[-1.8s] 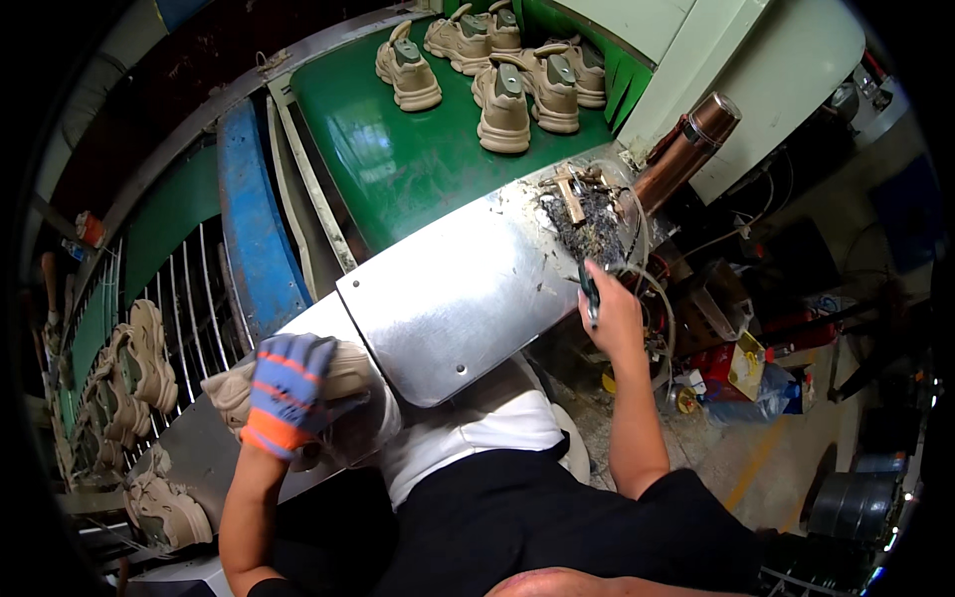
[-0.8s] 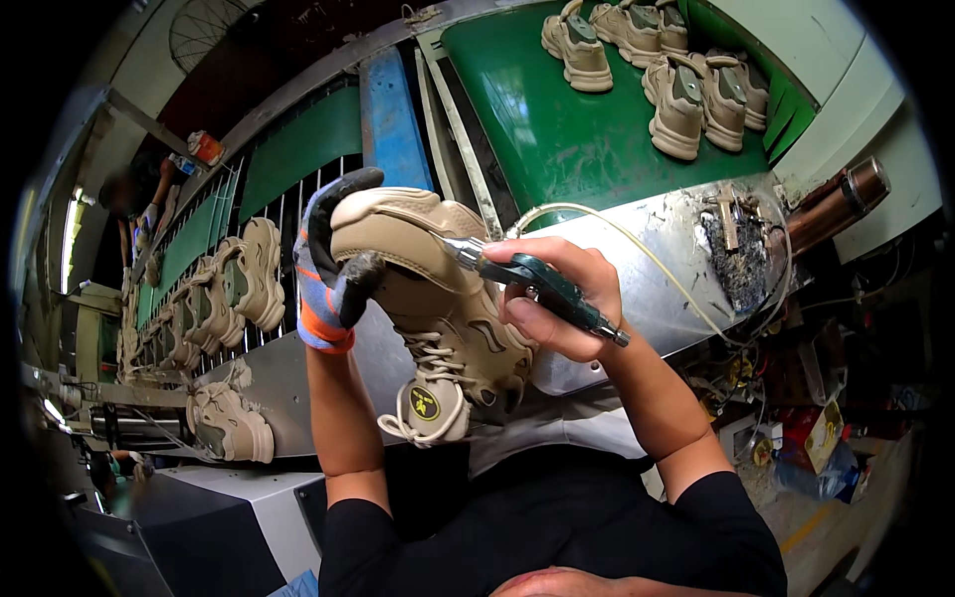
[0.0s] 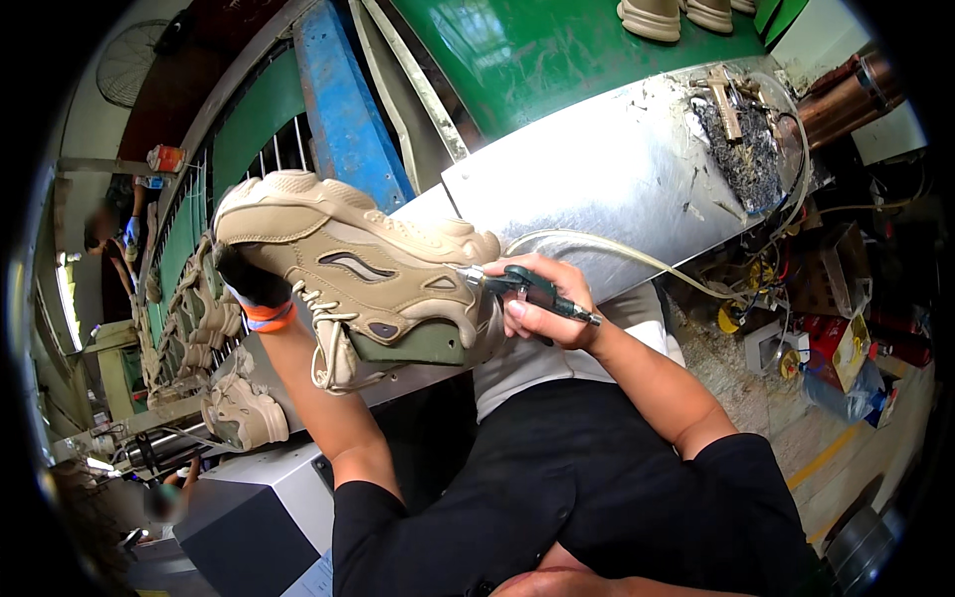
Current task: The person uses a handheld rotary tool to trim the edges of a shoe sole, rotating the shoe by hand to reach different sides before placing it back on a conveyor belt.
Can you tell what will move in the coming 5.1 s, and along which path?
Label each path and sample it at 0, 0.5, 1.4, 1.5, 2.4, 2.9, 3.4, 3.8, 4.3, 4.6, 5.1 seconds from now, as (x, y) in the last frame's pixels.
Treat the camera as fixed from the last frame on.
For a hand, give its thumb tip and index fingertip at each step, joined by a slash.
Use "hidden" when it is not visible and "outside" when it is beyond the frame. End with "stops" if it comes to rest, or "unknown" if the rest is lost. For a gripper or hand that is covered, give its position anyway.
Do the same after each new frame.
dark green handheld tool with hose: (534, 291) (496, 267) (486, 299) (495, 305) (592, 310) (598, 255) (739, 194) (735, 200) (758, 207) (761, 200) (748, 192)
beige sneaker on green last: (358, 272) (358, 294) (395, 294) (396, 292) (418, 283) (413, 278) (417, 279) (537, 22) outside stops
beige sneaker on green last: (218, 301) (218, 301) (218, 301) (218, 301) (218, 301) (218, 301) (218, 301) (218, 301) (218, 301) (250, 240) (345, 243)
left hand: (211, 250)/(238, 189) (299, 333)/(287, 311) (388, 386)/(437, 363) (392, 381)/(445, 358) (475, 286)/(564, 288) (488, 323)/(496, 273) (381, 376)/(327, 329) (548, 1)/outside (474, 79)/(450, 38) (240, 227)/(225, 226) (370, 313)/(369, 293)
right hand: (516, 307)/(487, 274) (477, 282)/(460, 251) (467, 315)/(454, 289) (477, 321)/(464, 296) (564, 323)/(554, 279) (577, 264)/(569, 224) (729, 190)/(731, 158) (723, 202)/(728, 165) (749, 203)/(757, 173) (750, 187)/(752, 155) (735, 181)/(743, 154)

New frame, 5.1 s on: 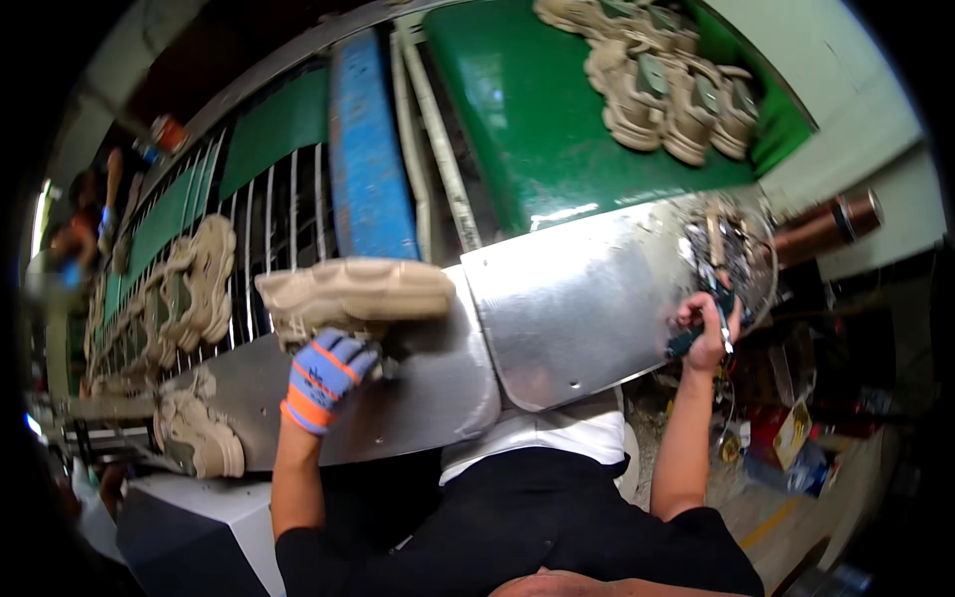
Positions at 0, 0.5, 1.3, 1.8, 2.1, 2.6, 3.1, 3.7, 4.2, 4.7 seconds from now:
dark green handheld tool with hose: (718, 310) (711, 308) (616, 413) (539, 338) (532, 368) (528, 357) (468, 374) (500, 390) (565, 397) (561, 410)
beige sneaker on green last: (355, 298) (380, 322) (457, 385) (417, 311) (409, 313) (357, 331) (352, 372) (388, 354) (401, 359) (405, 362)
left hand: (365, 372)/(371, 354) (493, 327)/(514, 270) (448, 399)/(387, 217) (351, 242)/(326, 151) (300, 226)/(308, 152) (230, 296)/(266, 264) (315, 459)/(330, 436) (389, 439)/(437, 428) (462, 402)/(521, 406) (484, 353)/(549, 364)
right hand: (710, 301)/(719, 277) (705, 301)/(712, 273) (594, 433)/(592, 368) (517, 353)/(503, 297) (516, 380)/(501, 338) (518, 370)/(495, 336) (453, 381)/(446, 347) (483, 399)/(468, 371) (545, 411)/(529, 379) (543, 414)/(544, 373)

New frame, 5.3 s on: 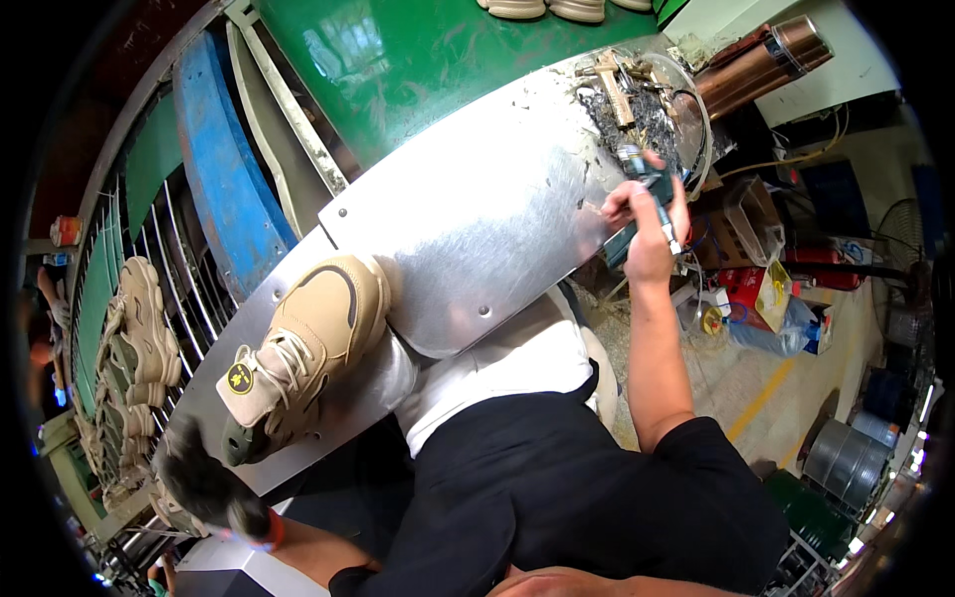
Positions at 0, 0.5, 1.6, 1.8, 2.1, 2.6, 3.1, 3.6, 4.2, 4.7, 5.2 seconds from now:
dark green handheld tool with hose: (654, 194) (632, 189) (663, 189) (659, 187) (644, 184) (634, 184) (642, 195) (391, 356) (433, 308) (443, 318) (382, 340)
beige sneaker on green last: (306, 346) (325, 254) outside stops
beige sneaker on green last: (146, 321) (146, 321) (160, 316) (161, 315) (228, 328) (324, 300) (279, 355) (264, 357) (260, 301) (269, 322) (282, 374)
left hand: (251, 446)/(196, 404) (319, 343)/(253, 305) (145, 312)/(122, 304) (134, 306)/(128, 310) (241, 378)/(219, 368) (412, 334)/(439, 287) (202, 373)/(109, 304) (227, 330)/(126, 211) (140, 271)/(129, 200) (157, 323)/(155, 285) (266, 473)/(267, 444)
right hand: (633, 185)/(638, 155) (620, 185)/(618, 151) (648, 179)/(648, 142) (646, 173)/(648, 138) (633, 175)/(638, 143) (620, 178)/(621, 142) (629, 183)/(629, 157) (361, 387)/(253, 276) (413, 329)/(384, 284) (427, 334)/(395, 302) (367, 355)/(350, 311)

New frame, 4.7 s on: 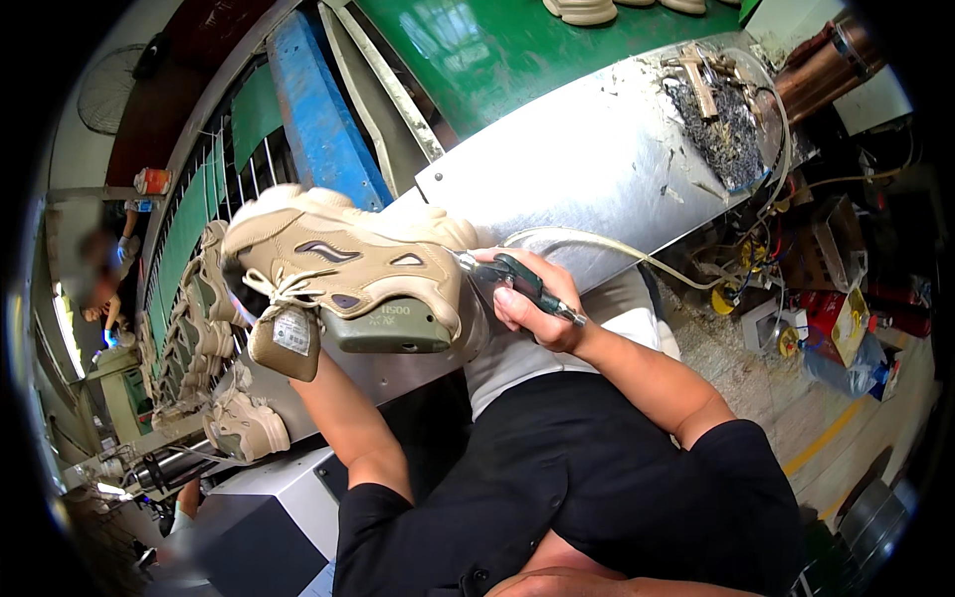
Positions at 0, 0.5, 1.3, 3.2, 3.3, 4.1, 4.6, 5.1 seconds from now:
dark green handheld tool with hose: (522, 284) (461, 299) (515, 304) (723, 177) (722, 181) (726, 175) (728, 168) (729, 178)
beige sneaker on green last: (355, 272) (362, 324) (390, 287) (489, 125) (504, 81) outside stops
beige sneaker on green last: (218, 276) (218, 276) (218, 276) (218, 276) (218, 276) (218, 276) (252, 256) (367, 283)
left hand: (245, 260)/(247, 228) (325, 412)/(333, 387) (416, 359)/(472, 343) (457, 175)/(393, 129) (469, 116)/(411, 75) (203, 255)/(184, 249) (216, 267)/(206, 266) (398, 370)/(378, 313)
right hand: (504, 296)/(478, 263) (445, 309)/(435, 268) (492, 320)/(472, 290) (713, 174)/(713, 141) (711, 175)/(711, 141) (717, 172)/(719, 141) (712, 158)/(717, 131) (711, 165)/(717, 133)

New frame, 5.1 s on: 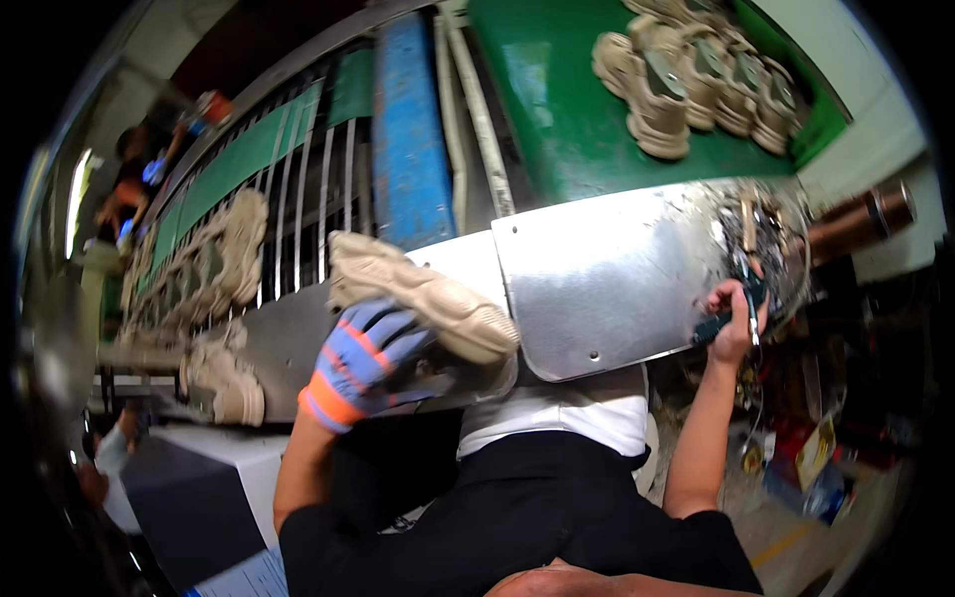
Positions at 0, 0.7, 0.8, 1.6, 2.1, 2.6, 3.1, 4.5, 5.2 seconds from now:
dark green handheld tool with hose: (749, 303) (747, 285) (722, 311) (537, 283) (547, 356) (532, 328) (502, 360) (627, 386) (601, 392)
beige sneaker on green last: (422, 298) (399, 350) (412, 322) (429, 280) (415, 275) (388, 308) (389, 360) (483, 318) (472, 317)
left hand: (429, 386)/(436, 329) (345, 312)/(291, 203) (375, 296)/(321, 190) (383, 221)/(363, 132) (305, 194)/(320, 160) (319, 307)/(312, 288) (324, 421)/(338, 399) (511, 370)/(567, 401) (555, 315)/(603, 357)
right hand: (738, 289)/(750, 263) (739, 283)/(753, 263) (707, 303)/(714, 274) (510, 294)/(498, 231) (529, 363)/(519, 323) (513, 338)/(500, 303) (487, 367)/(487, 324) (605, 393)/(594, 361) (585, 390)/(590, 353)

